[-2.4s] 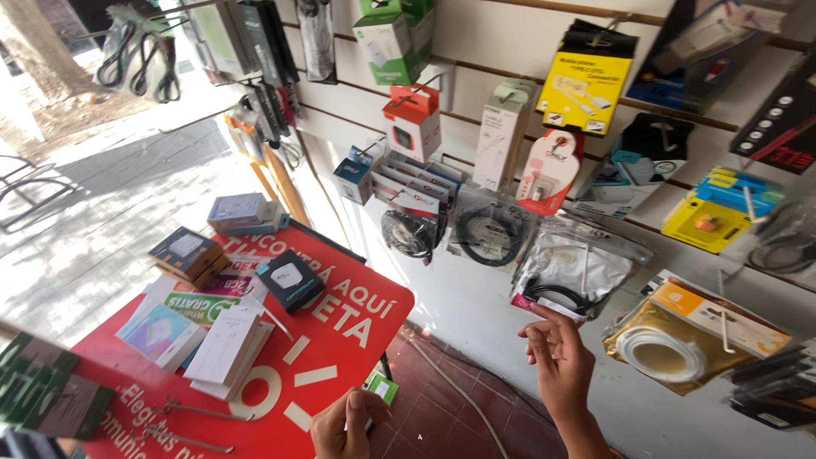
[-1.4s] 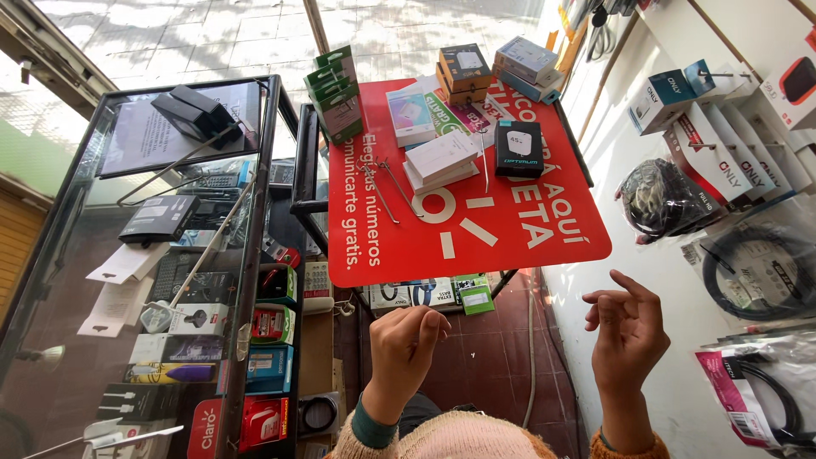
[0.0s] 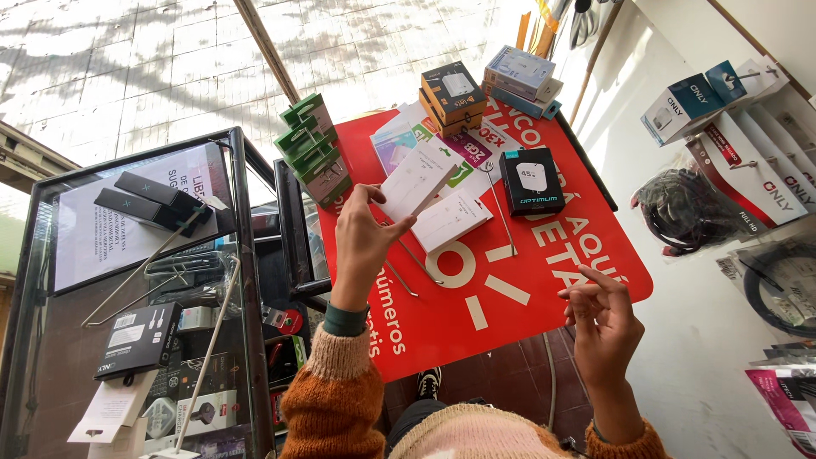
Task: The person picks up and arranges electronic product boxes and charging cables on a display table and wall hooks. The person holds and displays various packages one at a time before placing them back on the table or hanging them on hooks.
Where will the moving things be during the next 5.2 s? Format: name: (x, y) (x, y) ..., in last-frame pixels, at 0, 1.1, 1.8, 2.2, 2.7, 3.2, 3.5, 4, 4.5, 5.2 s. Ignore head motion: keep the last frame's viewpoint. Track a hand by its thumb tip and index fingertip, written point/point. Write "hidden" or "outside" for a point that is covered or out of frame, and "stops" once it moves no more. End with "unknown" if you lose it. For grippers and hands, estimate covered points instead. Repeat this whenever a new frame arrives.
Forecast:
long white cable box: (418, 180) (456, 209) (449, 222) stops
black ONLY cable box: (138, 339) (138, 339) (138, 339) (138, 339) (138, 339) (149, 336) (217, 360) (325, 444) (353, 444) (377, 458)
left hand: (412, 220)/(383, 201) (450, 246)/(427, 216) (370, 331)/(365, 327) (340, 427)/(334, 423) (170, 370)/(118, 387) (188, 342)/(95, 359) (257, 365)/(181, 389) outside (318, 452)/(307, 428) outside/(335, 441)
right hand: (575, 294)/(583, 274) (561, 286)/(568, 266) (497, 298)/(495, 275) (447, 336)/(439, 315) (427, 338)/(420, 317) (430, 327)/(423, 305) (377, 360)/(375, 339) (362, 406)/(351, 404) (383, 427)/(357, 365) (392, 410)/(368, 388)

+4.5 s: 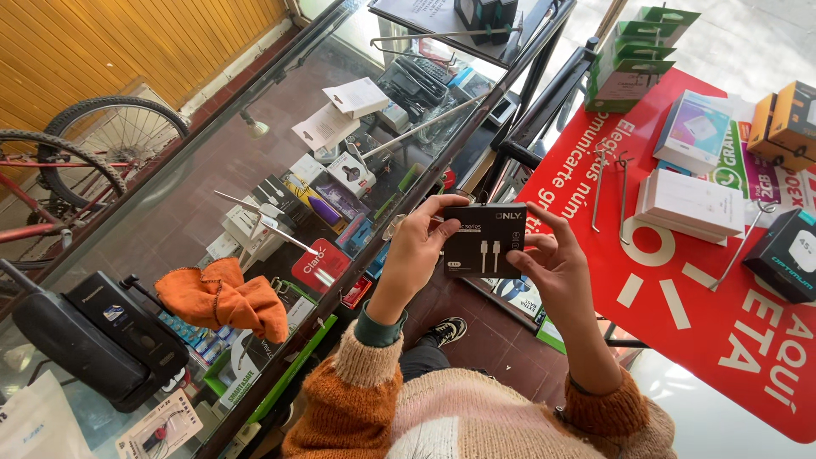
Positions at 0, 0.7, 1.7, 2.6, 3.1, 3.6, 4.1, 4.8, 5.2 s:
black ONLY cable box: (485, 240) (485, 267) (505, 244) (559, 261) (644, 296) (704, 328) (774, 411) (736, 418) (737, 417)
small white cable boxes with hang tabs: (342, 111) (342, 111) (343, 96) (388, 66) (559, 156) hidden hidden hidden hidden
left hand: (459, 221)/(468, 200) (465, 245)/(475, 227) (352, 106)/(327, 77) (386, 107)/(366, 74) (547, 183)/(544, 149) unknown
right hand: (506, 255)/(531, 203) (516, 257)/(516, 228) (539, 241)/(549, 208) (601, 268)/(626, 236) (684, 313)/(725, 292) (753, 358)/(789, 344) outside outside outside

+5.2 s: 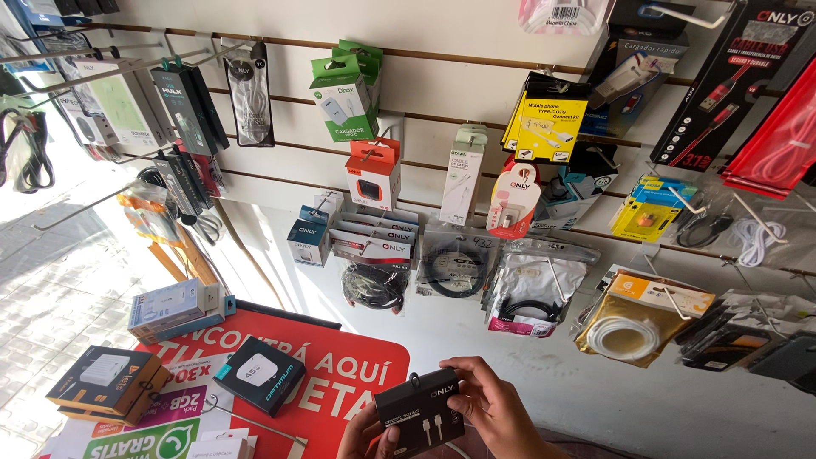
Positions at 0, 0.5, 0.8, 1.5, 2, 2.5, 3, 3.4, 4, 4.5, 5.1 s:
black ONLY cable box: (420, 413) (419, 412) (421, 415) (425, 420) (424, 424) (422, 427) (414, 428) (395, 438) outside outside outside
left hand: (397, 429)/(382, 402) (396, 428)/(379, 402) (397, 430)/(380, 405) (400, 436)/(384, 408) (400, 437)/(381, 410) (397, 441)/(378, 414) (388, 445)/(370, 420) outside/(343, 455) outside outside outside
right hand: (448, 397)/(442, 369) (448, 399)/(443, 369) (449, 402)/(444, 371) (455, 407)/(449, 376) (454, 409)/(448, 379) (450, 411)/(445, 380) (442, 410)/(434, 379) (423, 411)/(410, 374) outside outside (298, 423)/(280, 435)

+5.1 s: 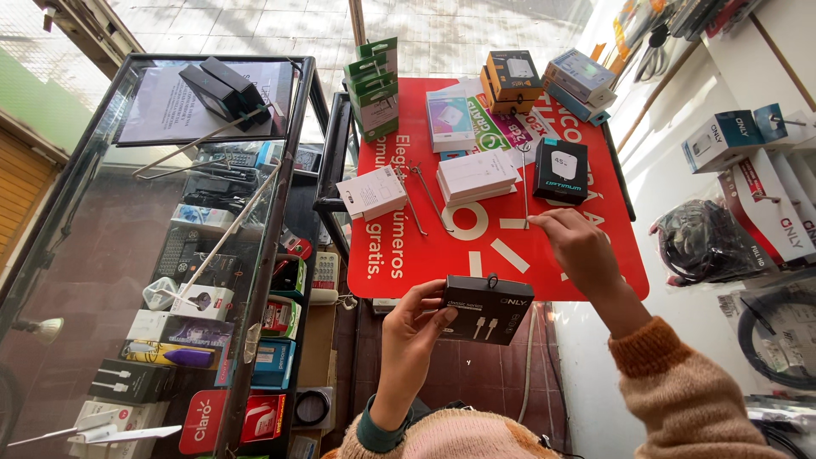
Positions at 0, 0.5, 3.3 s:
black ONLY cable box: (485, 310) (474, 299) (651, 364)
left hand: (453, 312)/(448, 285) (445, 302)/(440, 276) (623, 327)/(641, 310)

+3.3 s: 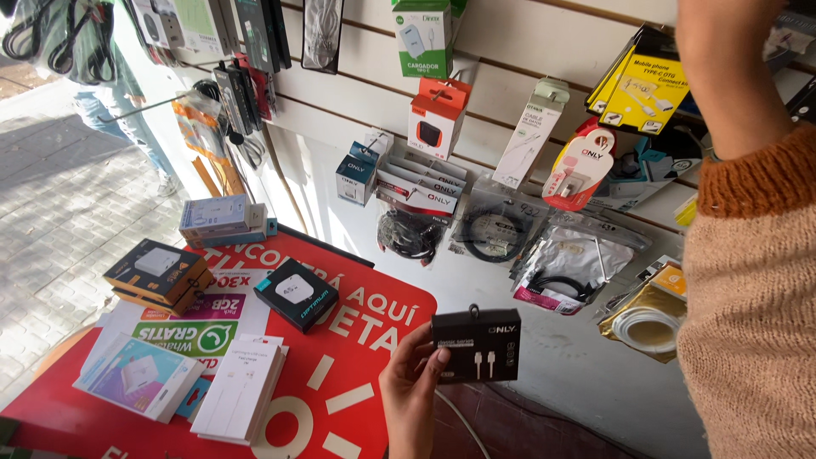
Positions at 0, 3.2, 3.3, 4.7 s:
black ONLY cable box: (476, 346) (578, 19) stops
left hand: (445, 351)/(435, 324) (446, 346)/(455, 329) (430, 360)/(441, 343) outside
right hand: (624, 3)/outside outside (589, 104)/(587, 78) outside

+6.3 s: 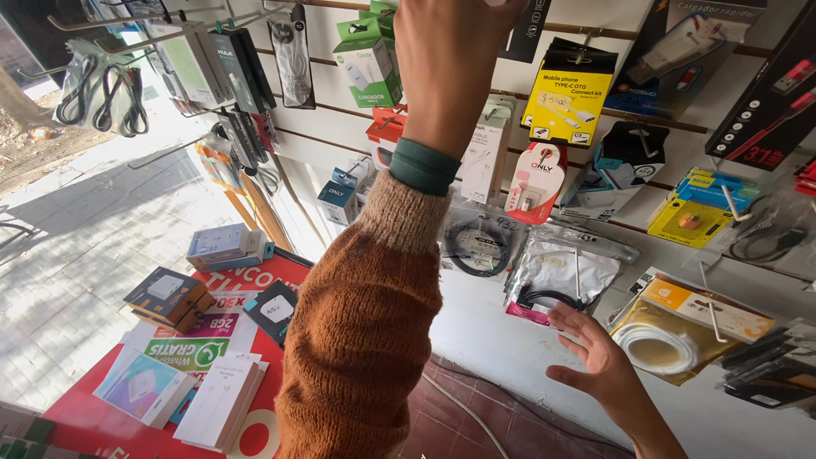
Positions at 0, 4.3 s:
left hand: outside (430, 176)/(418, 171)
right hand: (547, 371)/(556, 304) (656, 44)/(685, 5)

